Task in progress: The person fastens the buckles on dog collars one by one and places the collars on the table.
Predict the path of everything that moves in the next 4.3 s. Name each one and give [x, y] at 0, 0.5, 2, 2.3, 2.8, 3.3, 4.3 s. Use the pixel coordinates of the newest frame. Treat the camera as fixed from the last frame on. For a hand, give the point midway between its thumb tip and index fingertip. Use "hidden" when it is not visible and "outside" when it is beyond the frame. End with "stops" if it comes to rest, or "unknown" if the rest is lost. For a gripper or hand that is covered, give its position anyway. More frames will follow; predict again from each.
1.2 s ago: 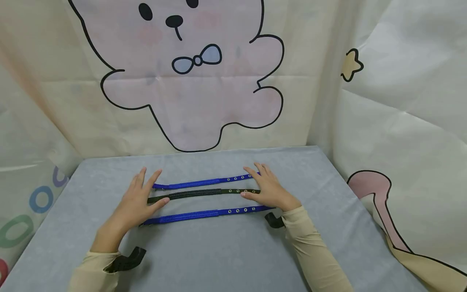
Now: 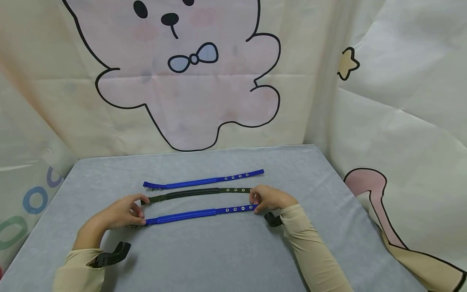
blue dog collar: [197, 214] [197, 207] [200, 189] [200, 202] [202, 208] [202, 204] [200, 212]
left hand: [149, 215] [146, 218] [161, 185] [163, 182] [175, 184] [175, 182] [182, 184]
right hand: [258, 210] [255, 202] [244, 174] [244, 172] [236, 171] [230, 176] [221, 191]

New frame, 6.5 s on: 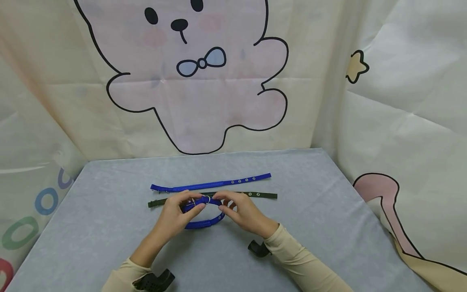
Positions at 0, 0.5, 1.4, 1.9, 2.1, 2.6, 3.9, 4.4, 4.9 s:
left hand: [207, 203] [209, 205] [213, 208] [214, 213] [213, 209] [207, 205] [210, 204] stops

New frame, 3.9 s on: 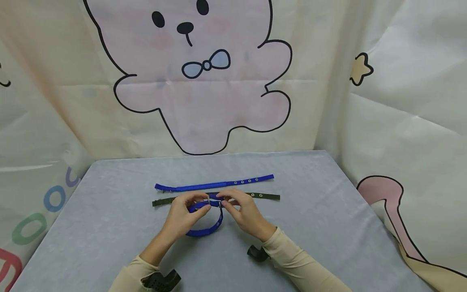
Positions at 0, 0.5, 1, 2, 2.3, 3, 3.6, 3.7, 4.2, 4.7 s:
left hand: [213, 203] [212, 205] [215, 205] [216, 207] [217, 208] [216, 207] [217, 207] [217, 207] [219, 210] [219, 213]

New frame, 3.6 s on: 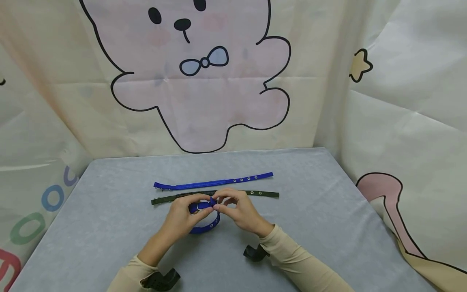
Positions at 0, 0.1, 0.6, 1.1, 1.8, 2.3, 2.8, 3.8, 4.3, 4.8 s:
right hand: [215, 204] [215, 204] [215, 204] [219, 198] [222, 194] [230, 186] [230, 185] [228, 187] [221, 194] [220, 196]

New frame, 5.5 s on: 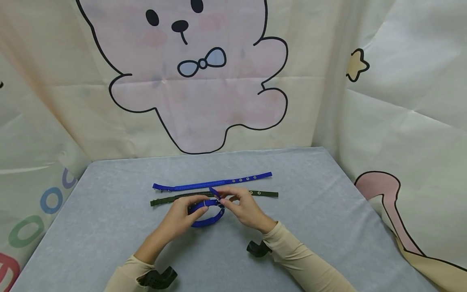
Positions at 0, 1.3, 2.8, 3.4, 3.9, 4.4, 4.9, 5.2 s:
blue dog collar: [207, 212] [207, 211] [206, 212] [206, 213] [205, 211] [203, 209] [209, 205] [211, 201]
left hand: [212, 205] [212, 204] [209, 206] [212, 206] [207, 202] [205, 200] [202, 193] [204, 196]
right hand: [219, 197] [218, 200] [218, 203] [217, 203] [219, 201] [215, 201] [222, 190] [225, 187]

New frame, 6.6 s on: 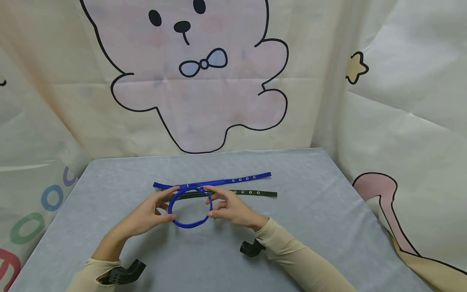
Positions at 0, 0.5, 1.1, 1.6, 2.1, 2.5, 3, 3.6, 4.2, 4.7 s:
blue dog collar: [190, 206] [173, 217] [152, 232] [128, 241] [114, 243] [115, 243] stops
left hand: [181, 202] [163, 213] [140, 228] [117, 234] [104, 234] [105, 235] [106, 233] [132, 202] [174, 180] [190, 175]
right hand: [207, 201] [190, 211] [170, 224] [149, 232] [136, 235] [134, 237] [137, 236] [161, 225] [199, 202] [214, 190]

